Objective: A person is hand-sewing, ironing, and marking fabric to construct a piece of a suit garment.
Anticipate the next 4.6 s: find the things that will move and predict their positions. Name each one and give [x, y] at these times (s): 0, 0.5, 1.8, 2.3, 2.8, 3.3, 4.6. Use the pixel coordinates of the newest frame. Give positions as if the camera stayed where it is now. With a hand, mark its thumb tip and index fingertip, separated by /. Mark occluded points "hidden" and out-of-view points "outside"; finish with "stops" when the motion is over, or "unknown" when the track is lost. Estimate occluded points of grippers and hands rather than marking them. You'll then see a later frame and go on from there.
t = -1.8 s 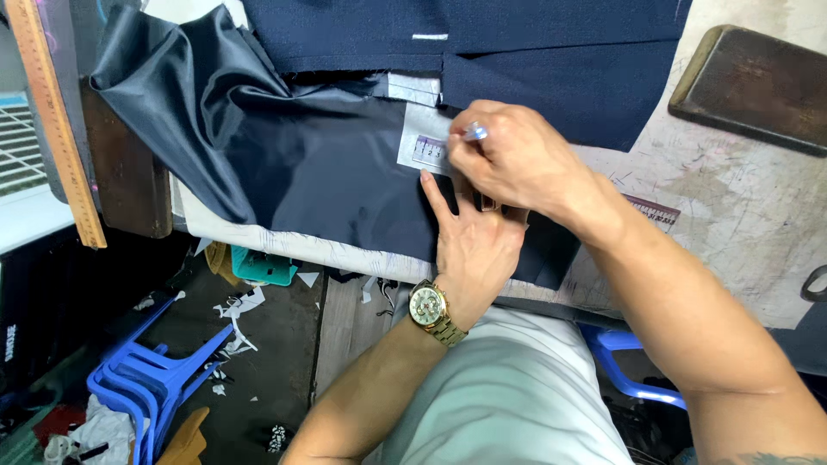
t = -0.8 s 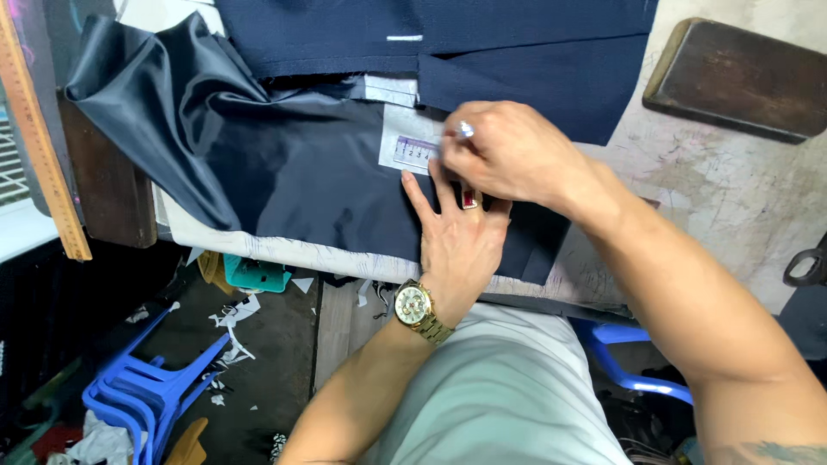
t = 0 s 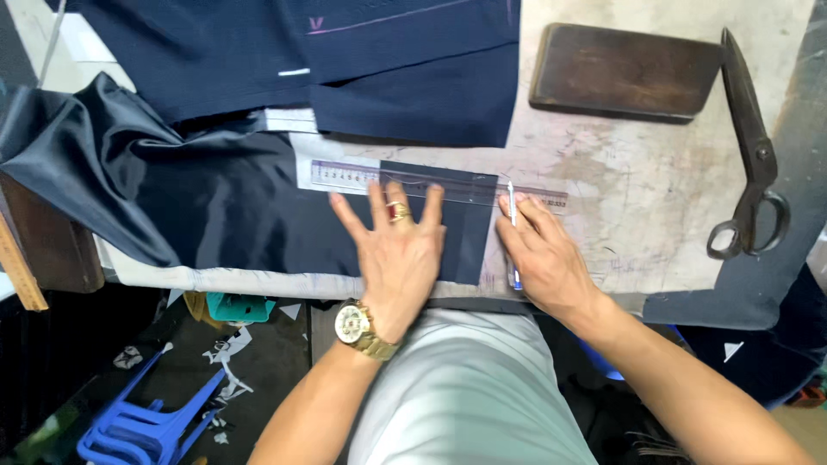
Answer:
blue and clear ballpoint pen: [513, 232] [529, 194] [429, 167] [450, 175] [480, 176] [517, 173] [505, 179]
clear plastic ruler: [439, 189] [433, 185] [416, 180] [419, 182] stops
left hand: [440, 229]/[436, 189] [474, 230]/[476, 196] [457, 234]/[474, 198] [450, 230]/[470, 200] [450, 229]/[467, 203] [455, 225]/[476, 191] [453, 226]/[476, 189]
right hand: [504, 240]/[499, 220] [494, 189]/[487, 175] [412, 175]/[423, 177] [433, 178]/[443, 180] [459, 176]/[466, 185] [495, 174]/[496, 182] [482, 176]/[483, 183]

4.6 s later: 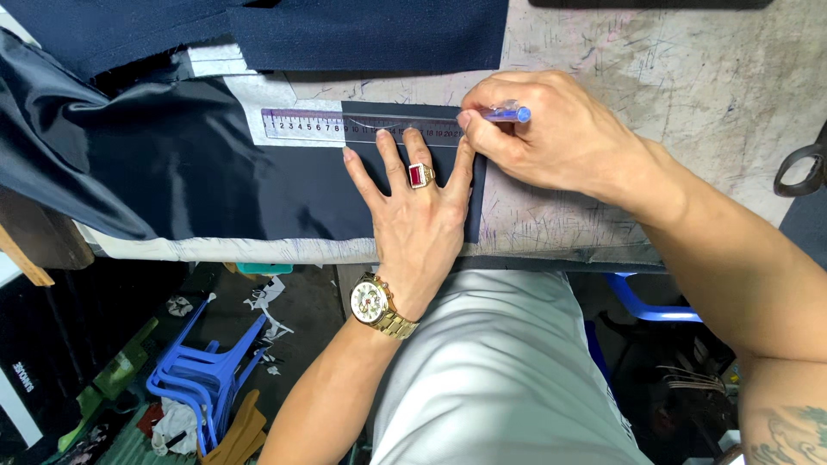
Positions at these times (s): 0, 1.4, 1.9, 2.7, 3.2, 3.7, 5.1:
blue and clear ballpoint pen: [501, 115] [560, 111] [457, 110] [526, 159] [617, 197] [577, 269] [741, 125]
clear plastic ruler: [401, 127] [399, 134] [400, 134] [413, 130] [501, 163] [426, 209] outside
navy jacket panel with satin lining: [233, 84] [233, 84] [233, 84] [233, 84] [233, 84] [233, 84] outside
left hand: [442, 180]/[466, 131] [448, 181]/[471, 133] [437, 178]/[453, 137] [459, 191]/[450, 144] [454, 261]/[458, 246] [503, 296]/[494, 245] outside
right hand: [469, 115]/[474, 122] [525, 110]/[525, 120] [429, 111]/[444, 123] [488, 156]/[478, 135] [603, 221]/[610, 198] [548, 290]/[547, 280] [711, 166]/[740, 119]

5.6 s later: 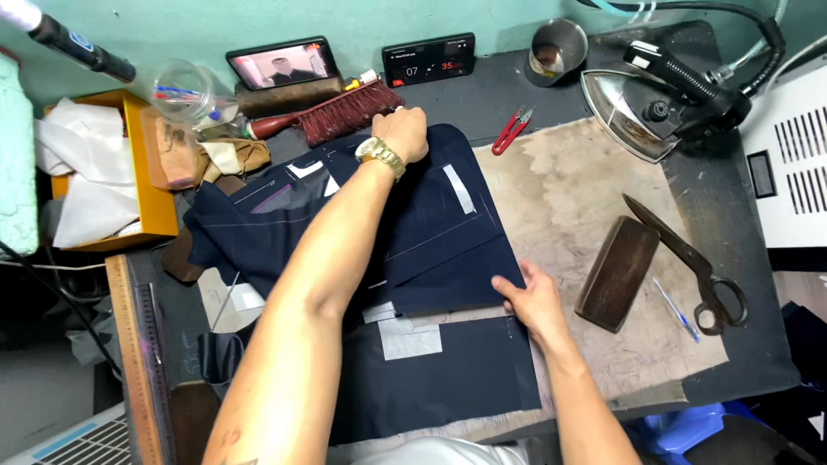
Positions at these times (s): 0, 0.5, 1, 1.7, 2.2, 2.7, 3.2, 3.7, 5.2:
navy jacket panel with satin lining: [375, 265] [384, 147] [374, 288] [412, 292] stops
right hand: [495, 281]/[521, 273] [683, 127]/[710, 57] [561, 358]/[567, 335] [533, 355]/[543, 338] [486, 411]/[484, 404] [502, 422]/[503, 407] [506, 413]/[507, 401] [433, 429]/[420, 424] [391, 436]/[381, 415]

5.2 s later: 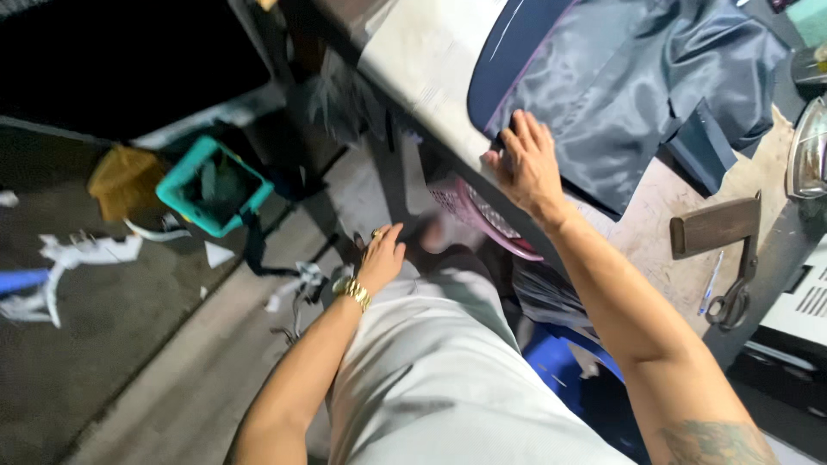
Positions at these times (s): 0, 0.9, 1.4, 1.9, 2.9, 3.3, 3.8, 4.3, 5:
navy jacket panel with satin lining: [614, 90] [614, 90] [614, 90] [682, 34] outside [663, 100] [641, 78] [593, 88] [608, 64]

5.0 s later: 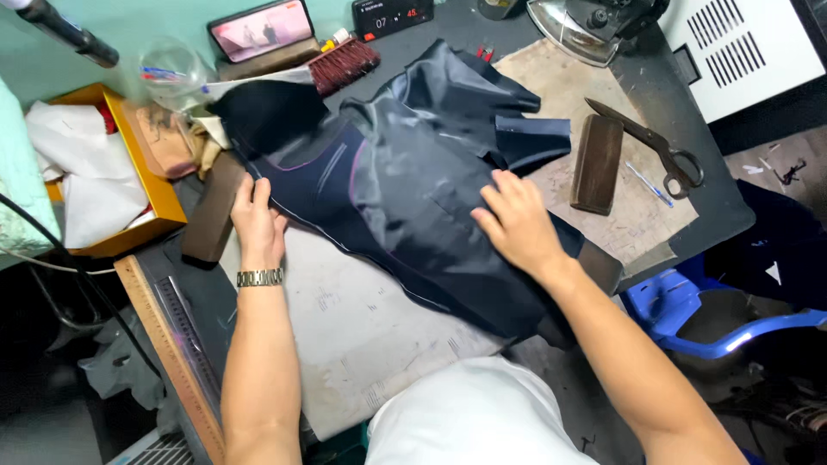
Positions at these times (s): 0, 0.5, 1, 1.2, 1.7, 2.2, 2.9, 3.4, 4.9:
navy jacket panel with satin lining: [401, 187] [430, 200] [444, 225] [446, 220] [450, 217] [455, 210] [469, 229] [487, 228] [503, 199]
left hand: [259, 183]/[249, 175] [377, 291]/[384, 286] [410, 323]/[418, 315] [413, 326]/[421, 322] [390, 308]/[394, 297] [421, 297]/[428, 294] [470, 327]/[465, 324] [546, 322]/[539, 318] [556, 303]/[558, 311]
right hand: [474, 208]/[483, 187] [529, 201]/[524, 211] [534, 195]/[525, 192] [522, 186]/[518, 184] [504, 166]/[503, 172] [527, 177]/[526, 159] [565, 343]/[557, 337] [571, 301]/[565, 296] [531, 292]/[516, 290]

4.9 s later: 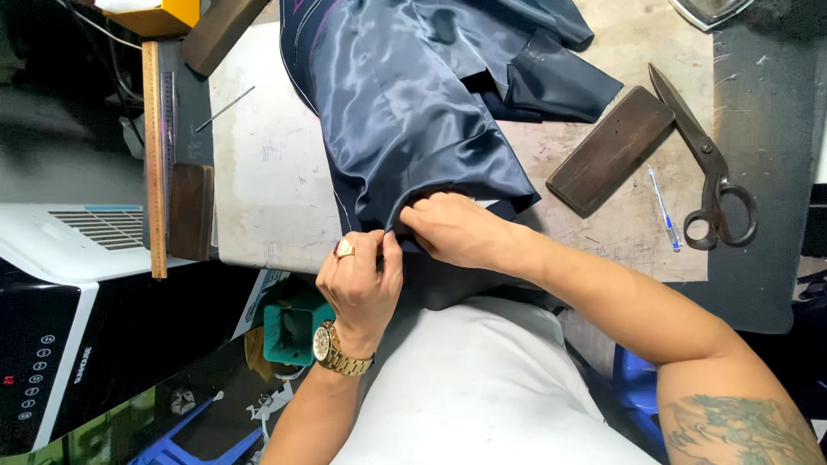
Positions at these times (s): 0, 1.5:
left hand: [385, 231]/[384, 240] [344, 239]/[357, 238]
right hand: [423, 233]/[404, 220] [439, 235]/[451, 233]

